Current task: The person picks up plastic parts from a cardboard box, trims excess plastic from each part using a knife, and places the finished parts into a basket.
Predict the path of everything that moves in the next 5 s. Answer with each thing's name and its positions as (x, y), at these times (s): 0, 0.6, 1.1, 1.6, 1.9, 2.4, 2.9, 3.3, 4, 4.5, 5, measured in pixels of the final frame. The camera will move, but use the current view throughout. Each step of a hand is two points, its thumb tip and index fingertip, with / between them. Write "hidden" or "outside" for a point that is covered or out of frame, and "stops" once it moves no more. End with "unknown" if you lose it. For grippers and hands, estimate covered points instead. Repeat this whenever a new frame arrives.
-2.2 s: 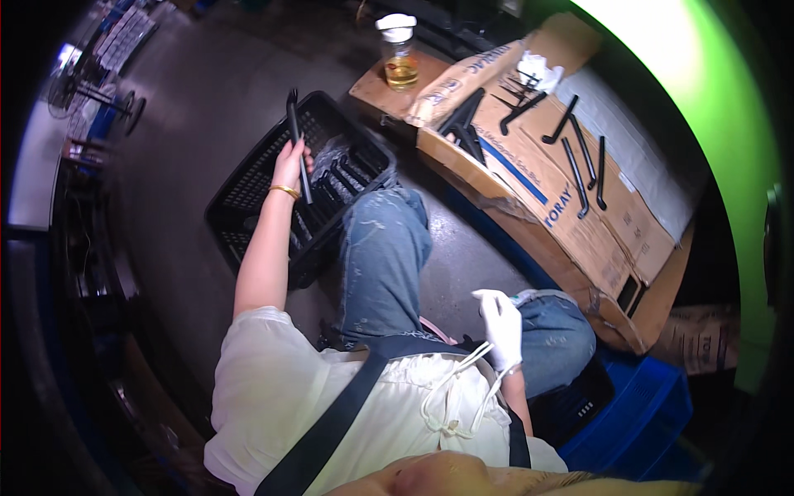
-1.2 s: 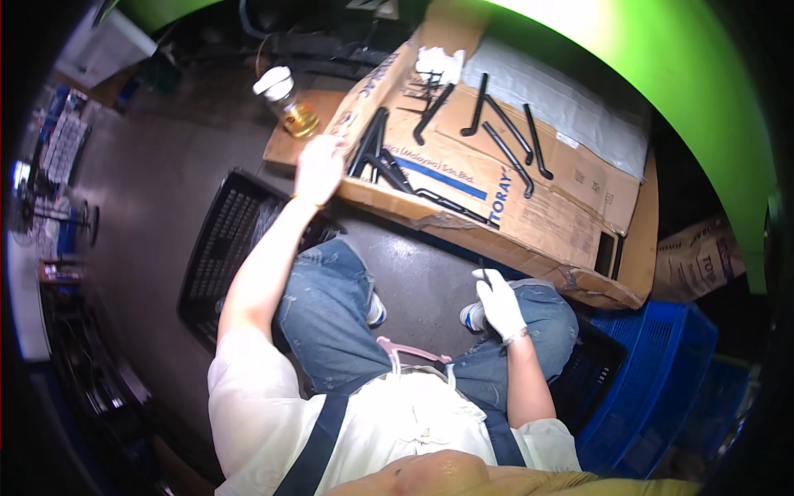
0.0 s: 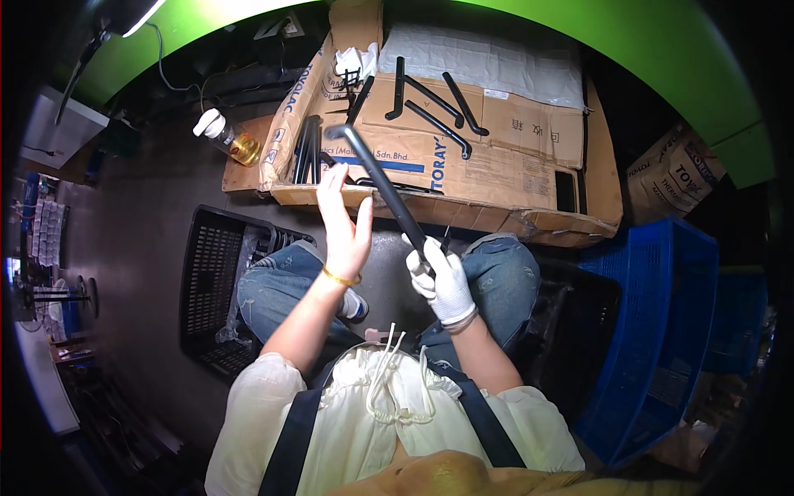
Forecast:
black bent plastic handle: (387, 192) (386, 229) (395, 236) (390, 237) (386, 239) (401, 237) (409, 242) (415, 244) (417, 249) (367, 216) (364, 217)
small black trimming knife: hidden (398, 285) (399, 299) (391, 293) (397, 292) (386, 296) (374, 300) (372, 301) (374, 303) (363, 301) (369, 306)
left hand: (365, 199)/(344, 167) (372, 269)/(380, 250) (381, 295)/(380, 259) (380, 294)/(372, 260) (374, 288)/(376, 261) (381, 302)/(394, 286) (343, 276)/(380, 268) (344, 274)/(381, 268) (349, 275)/(385, 273) (329, 278)/(354, 248) (327, 282)/(349, 253)
right hand: (425, 246)/(407, 241) (405, 292)/(403, 293) (396, 301)/(399, 298) (392, 304)/(398, 305) (393, 300)/(401, 298) (389, 267)/(383, 268) (383, 310)/(384, 307) (382, 313)/(383, 310) (389, 314)/(386, 306) (369, 316)/(376, 309) (367, 313)/(371, 309)

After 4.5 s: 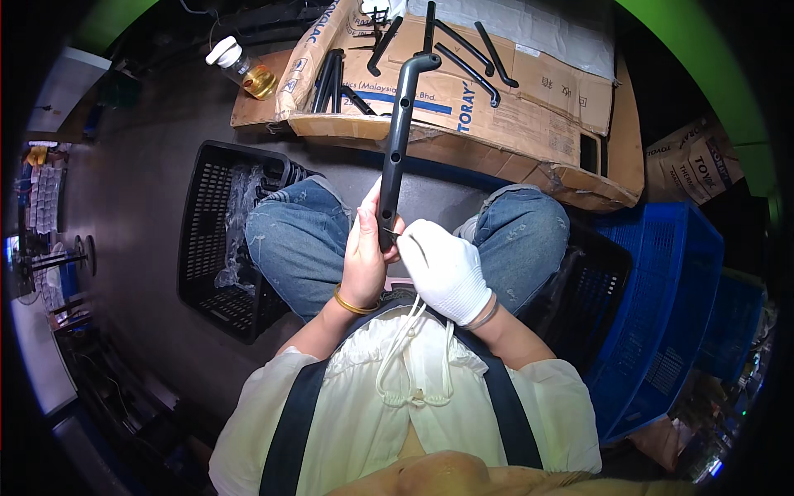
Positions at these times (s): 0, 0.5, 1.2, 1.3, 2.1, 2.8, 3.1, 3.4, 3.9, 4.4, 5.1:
black bent plastic handle: (396, 149) (393, 151) (389, 150) (388, 150) (406, 171) (418, 222) (372, 226) (376, 240) (380, 247) (374, 225) (372, 226)
small black trimming knife: (396, 233) (400, 239) (395, 239) (395, 239) hidden hidden (421, 218) (413, 223) (413, 229) (445, 200) (390, 234)
left hand: (362, 203)/(387, 176) (359, 209)/(382, 181) (360, 211)/(380, 188) (359, 210)/(379, 187) (379, 230)/(392, 200) (395, 259)/(411, 248) (385, 221)/(388, 204) (388, 216)/(403, 216) (397, 222)/(404, 231) (384, 210)/(391, 213) (375, 231)/(374, 226)
right hand: (401, 250)/(409, 243) (398, 246)/(402, 243) (387, 247)/(401, 244) (386, 247)/(400, 243) (452, 181)/(465, 164) (460, 165)/(458, 159) (405, 222)/(414, 201) (421, 232)/(416, 220) (416, 241)/(414, 226) (446, 214)/(446, 209) (387, 272)/(394, 245)

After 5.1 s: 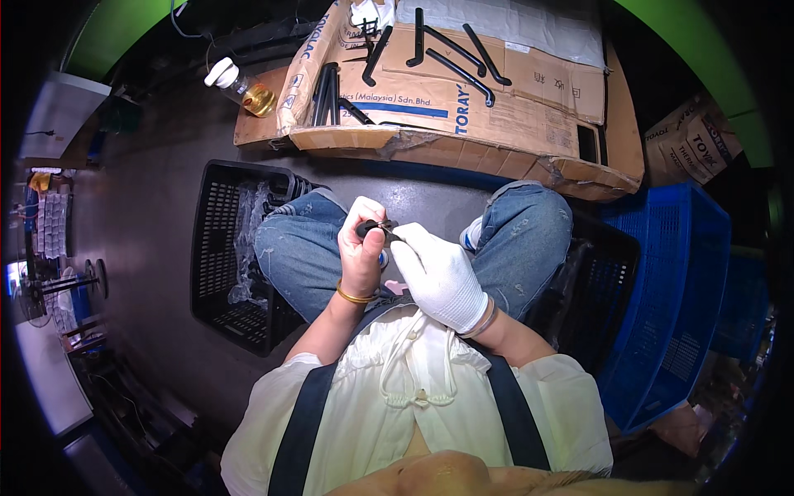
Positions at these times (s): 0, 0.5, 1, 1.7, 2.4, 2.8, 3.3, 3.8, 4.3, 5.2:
black bent plastic handle: (376, 229) (382, 223) (376, 236) (390, 239) (460, 235) (457, 240) (555, 238) (529, 263) (535, 259) hidden
small black trimming knife: (393, 237) (416, 210) hidden hidden hidden hidden hidden hidden hidden hidden
left hand: (378, 234)/(378, 230) (347, 251)/(368, 236) (319, 209)/(363, 223) (316, 181)/(368, 186) (424, 172)/(452, 161) (438, 194)/(446, 170) (491, 213)/(492, 176) (549, 241)/(557, 214) (540, 220)/(547, 191) (533, 238)/(536, 202)
right hand: (394, 274)/(399, 247) (417, 229)/(409, 227) (392, 219)/(389, 226) (408, 299)/(426, 292) (443, 291)/(466, 295) (438, 293)/(451, 287) (521, 271)/(531, 276) (490, 302)/(499, 297) (515, 290)/(523, 295) (529, 284)/(531, 289)

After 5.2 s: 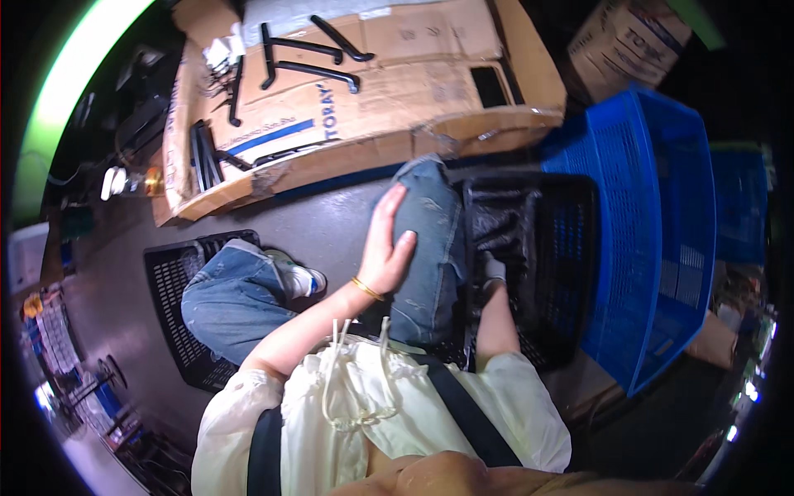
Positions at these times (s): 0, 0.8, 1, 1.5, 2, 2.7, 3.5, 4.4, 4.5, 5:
black bent plastic handle: (234, 161) (236, 164) (243, 166) (203, 170) (250, 219) (225, 237) (217, 235) (228, 238) (224, 242) (244, 251)
small black trimming knife: hidden (337, 135) (330, 133) hidden hidden (260, 296) (259, 289) (257, 245) (257, 263) (249, 312)
left hand: (416, 236)/(407, 192) (246, 158)/(244, 151) (265, 168)/(263, 166) (204, 168)/(218, 172) (266, 273)/(279, 243) (225, 280)/(245, 253) (233, 282)/(237, 252) (244, 282)/(264, 265) (230, 279)/(258, 260) (236, 282)/(274, 274)
right hand: (483, 253)/(489, 255) (328, 145)/(325, 135) (321, 143)/(323, 136) (310, 155)/(315, 149) (250, 199)/(261, 202) (254, 302)/(259, 296) (263, 301)/(273, 298) (251, 260)/(259, 240) (261, 282)/(261, 264) (256, 318)/(263, 312)

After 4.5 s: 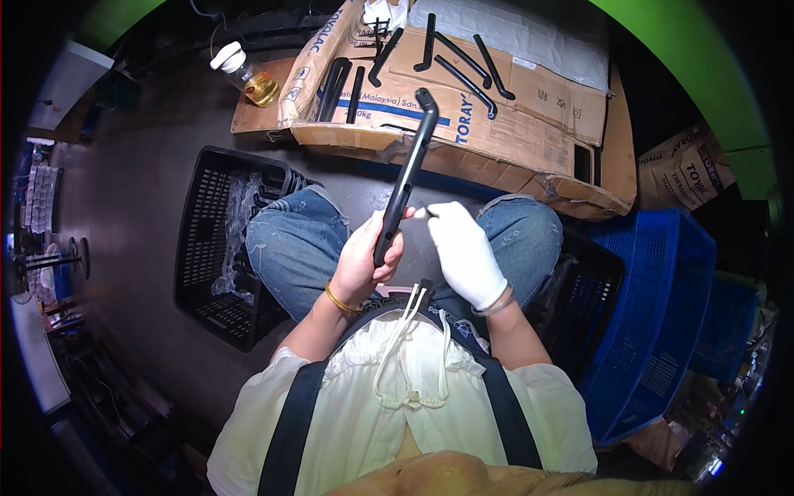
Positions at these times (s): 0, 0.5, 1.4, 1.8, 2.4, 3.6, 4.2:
black bent plastic handle: (406, 177) (430, 196) (413, 190) (411, 189) (405, 188) (419, 188) (408, 203)
small black trimming knife: (429, 212) (396, 252) (409, 260) (408, 262) (408, 259) hidden (431, 223)
left hand: (379, 213)/(411, 211) (389, 219)/(425, 230) (376, 216)/(414, 224) stops
right hand: (425, 230)/(430, 215) (408, 261)/(409, 258) (402, 263)/(407, 257) (400, 263)/(407, 259) (400, 260)/(404, 261) (395, 246)/(404, 243) (416, 221)/(405, 235)

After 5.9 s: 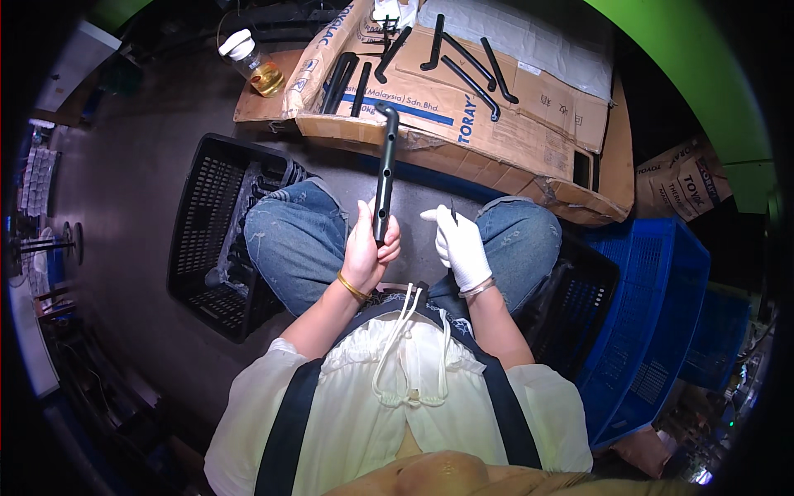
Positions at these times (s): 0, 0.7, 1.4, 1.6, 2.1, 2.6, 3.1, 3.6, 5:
black bent plastic handle: (386, 176) (433, 175) (576, 233) (667, 323) hidden hidden hidden hidden hidden
black bent plastic handle: (361, 91) (361, 91) (361, 91) (361, 91) (361, 91) (361, 91) (355, 98) (408, 110) (410, 186)
small black trimming knife: (454, 215) (486, 203) hidden hidden hidden hidden (437, 197) (466, 154) (423, 217)
left hand: (359, 201)/(391, 204) (388, 209)/(425, 207) (421, 219)/(439, 206) (439, 224)/(455, 218) (450, 204)/(461, 202) (375, 114)/(375, 103) (359, 119)/(345, 115) (395, 120)/(392, 129) (378, 211)/(409, 211)
right hand: (441, 209)/(424, 219) (476, 197)/(456, 203) (611, 270)/(598, 275) (666, 364)/(655, 363) (644, 275)/(645, 269) (439, 212)/(446, 201) (435, 203)/(446, 200) (451, 158)/(460, 131) (428, 233)/(425, 233)

